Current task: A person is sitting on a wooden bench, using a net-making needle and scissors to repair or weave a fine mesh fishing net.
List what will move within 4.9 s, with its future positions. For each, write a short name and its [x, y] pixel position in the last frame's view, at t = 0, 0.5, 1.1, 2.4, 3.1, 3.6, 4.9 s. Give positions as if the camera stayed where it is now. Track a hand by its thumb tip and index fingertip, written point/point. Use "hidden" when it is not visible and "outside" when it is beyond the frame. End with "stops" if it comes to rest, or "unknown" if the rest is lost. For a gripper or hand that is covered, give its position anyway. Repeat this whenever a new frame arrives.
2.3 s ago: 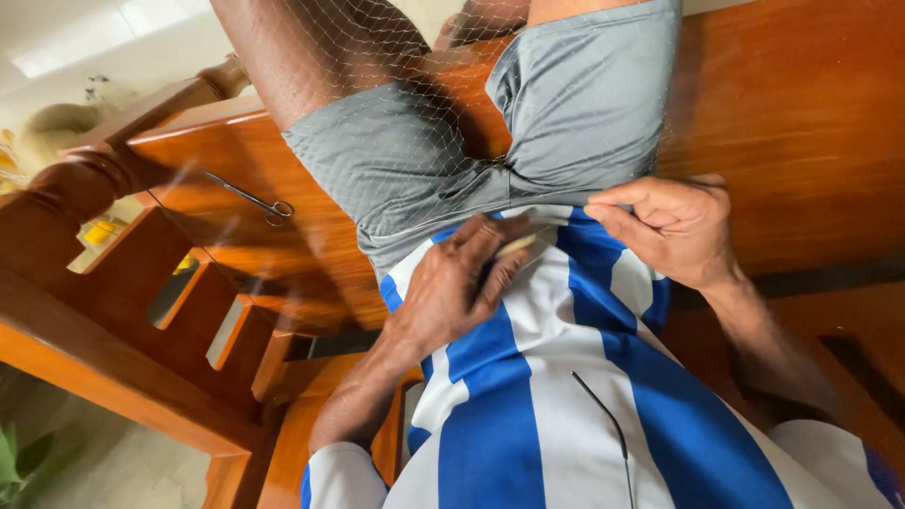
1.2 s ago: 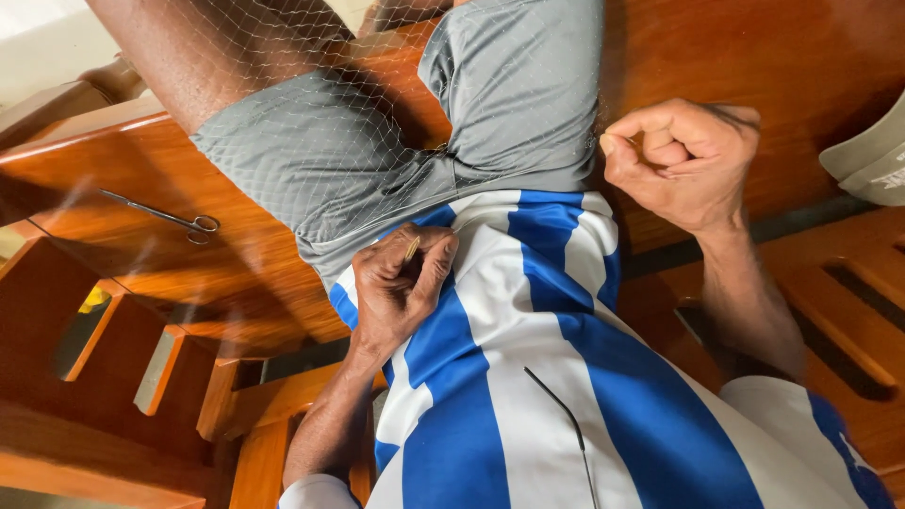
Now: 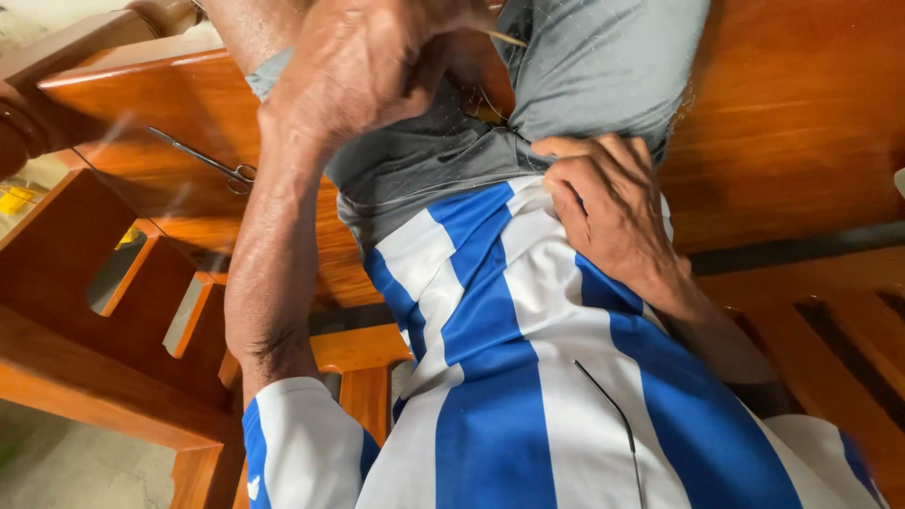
wooden netting needle: [484, 33] [542, 54] [560, 70] [673, 279] [526, 199] [561, 154] [549, 181]
fine mesh fishing net: [460, 92] [366, 33] [378, 32] [414, 53] [402, 62] [414, 48] [406, 46]
left hand: [435, 54]/[487, 24] [526, 59]/[544, 38] [500, 92]/[568, 50] [675, 277]/[696, 239] [533, 203]/[546, 194] [575, 159]/[577, 127] [570, 160]/[573, 147]
right hand: [554, 171]/[554, 182] [559, 186]/[563, 192] [560, 183]/[562, 190] [564, 141]/[576, 163] [588, 170]/[578, 169] [589, 164]/[574, 163] [594, 146]/[586, 155]

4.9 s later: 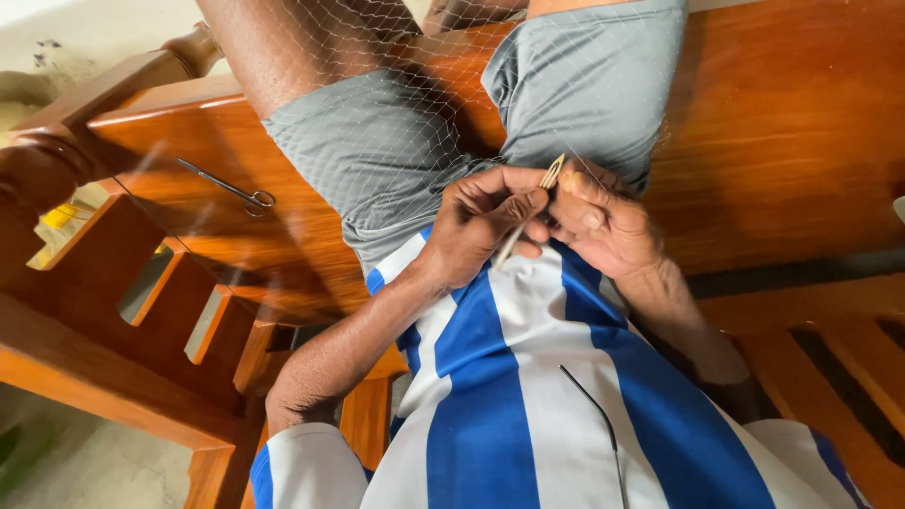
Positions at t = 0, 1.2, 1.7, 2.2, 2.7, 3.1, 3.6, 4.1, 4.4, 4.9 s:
wooden netting needle: [527, 213] [547, 226] [555, 315] [551, 200] [527, 189] [507, 180] [505, 171] [499, 172] [490, 206] [477, 260]
left hand: [545, 195]/[551, 182] [592, 220]/[602, 169] [586, 297]/[600, 292] [593, 208]/[603, 170] [580, 201]/[585, 199] [576, 188]/[572, 198] [565, 183]/[568, 182] [558, 173]/[565, 167] [423, 185]/[459, 122] [415, 205]/[432, 196]
right hand: [572, 181]/[565, 188] [599, 187]/[595, 192] [592, 187]/[589, 193] [602, 190]/[604, 195] [604, 194]/[604, 186] [637, 175]/[648, 145] [588, 191]/[597, 175] [584, 174]/[586, 182] [546, 136]/[552, 148] [542, 126]/[543, 131]

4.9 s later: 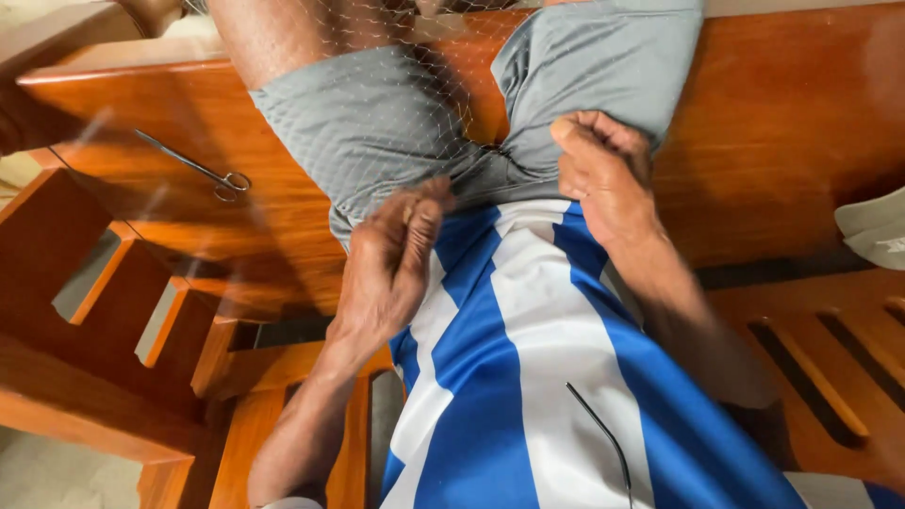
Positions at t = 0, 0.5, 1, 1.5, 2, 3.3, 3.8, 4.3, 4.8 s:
wooden netting needle: [503, 260] [486, 314] [575, 337] [575, 337] [505, 154] [575, 114] [508, 188] [550, 297] [577, 366]
fine mesh fishing net: [403, 81] [394, 71] [404, 71] [423, 72] [409, 62] [424, 54] [407, 58] [427, 86] [419, 91]
left hand: [438, 200]/[450, 189] [524, 303]/[531, 296] [596, 324]/[632, 306] [666, 305]/[683, 308] [513, 147]/[510, 101] [583, 124]/[590, 108] [520, 195]/[514, 192] [553, 276]/[555, 248] [603, 352]/[622, 343]
right hand: [557, 118]/[557, 124] [566, 128]/[567, 128] [576, 126]/[578, 132] [583, 167]/[583, 155] [597, 73]/[583, 87] [609, 69]/[598, 75] [603, 196]/[564, 182] [618, 141]/[589, 136] [612, 134]/[591, 142]

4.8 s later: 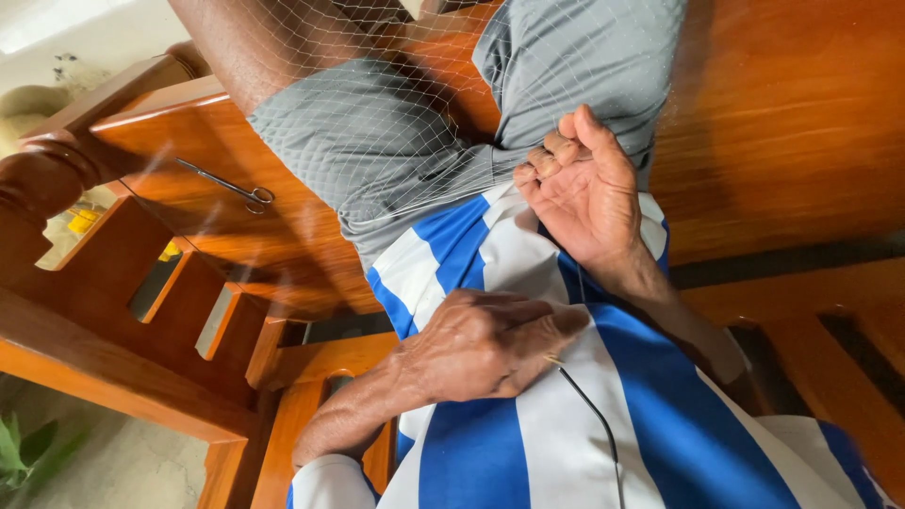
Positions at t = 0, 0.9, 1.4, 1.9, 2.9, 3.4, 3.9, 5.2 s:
wooden netting needle: [530, 349] [383, 356] hidden hidden hidden [506, 203] [508, 193] [304, 161]
left hand: [554, 333]/[581, 326] [429, 319]/[452, 322] [444, 304]/[456, 309] [452, 316]/[471, 313] [503, 306]/[505, 300] [508, 219]/[514, 200] [523, 197]/[516, 192] [303, 172]/[312, 176]
right hand: [583, 111]/[562, 122] [543, 106]/[559, 133] [541, 112]/[547, 126] [543, 122]/[552, 134] [522, 161]/[518, 141] [540, 149]/[527, 135] [536, 152]/[525, 137] [559, 149]/[542, 133]

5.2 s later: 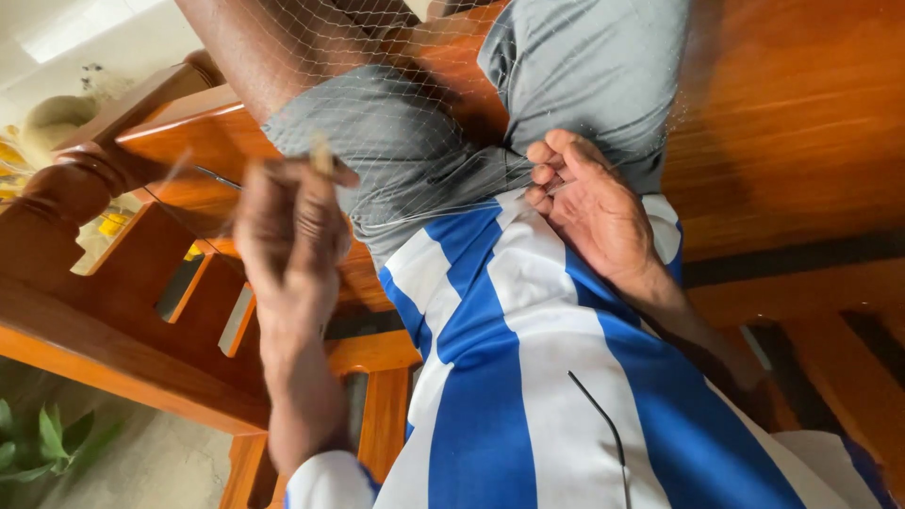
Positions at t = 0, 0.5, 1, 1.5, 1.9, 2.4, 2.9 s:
wooden netting needle: [322, 175] [348, 150] [375, 206] [393, 251] [310, 229] [234, 338] [396, 214]
fine mesh fishing net: [393, 92] [393, 84] [377, 85] [392, 83] [404, 83] [424, 84] [421, 89]
left hand: [321, 187]/[329, 190] [370, 154]/[400, 141] [394, 198]/[414, 183] [355, 222]/[407, 198] [269, 229]/[282, 206] [183, 350]/[192, 319] [421, 198]/[417, 191]
right hand: [572, 154]/[554, 139] [579, 157]/[559, 134] [605, 215]/[564, 189] [472, 174]/[458, 173] [475, 190]/[461, 191] [483, 204]/[446, 173] [475, 193]/[445, 192]

